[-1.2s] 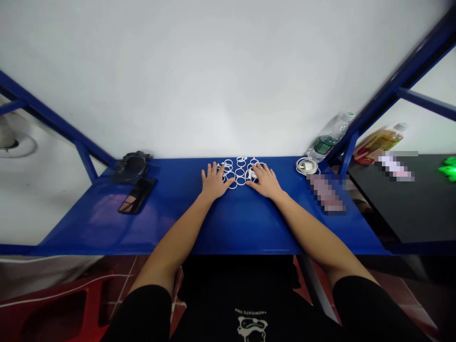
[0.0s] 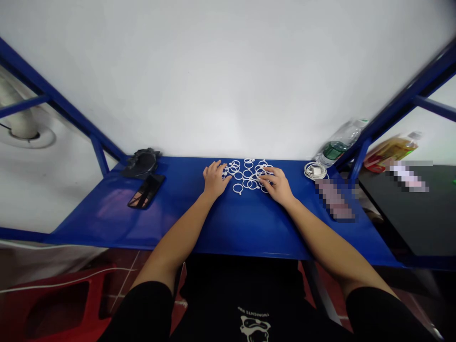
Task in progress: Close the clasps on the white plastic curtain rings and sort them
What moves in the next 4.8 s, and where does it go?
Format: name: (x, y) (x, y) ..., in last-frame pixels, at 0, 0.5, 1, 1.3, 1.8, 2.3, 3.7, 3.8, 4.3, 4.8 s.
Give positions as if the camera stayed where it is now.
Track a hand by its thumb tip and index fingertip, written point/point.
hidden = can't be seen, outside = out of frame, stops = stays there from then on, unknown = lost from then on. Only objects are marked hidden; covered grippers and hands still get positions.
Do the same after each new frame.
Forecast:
white plastic curtain ring: (238, 188) (238, 189) (239, 195) (236, 195) (244, 205) stops
white plastic curtain ring: hidden hidden hidden hidden (237, 177) (237, 177) (238, 177) (237, 178) (237, 194) (241, 200)
left hand: (229, 175)/(226, 166) (244, 185)/(247, 181) (239, 188)/(243, 189) (236, 191)/(243, 190) (237, 192)/(244, 189) (237, 182)/(239, 181) (229, 182)/(236, 184) (231, 184)/(239, 180) (241, 193)/(245, 191) (248, 198)/(249, 197)
right hand: (260, 180)/(257, 179) (250, 196)/(245, 196) (246, 201)/(238, 199) (250, 195)/(245, 190) (252, 193)/(248, 189) (253, 191)/(248, 183) (259, 186)/(251, 184) (262, 185)/(251, 184) (260, 189)/(253, 188) (259, 186)/(256, 186)

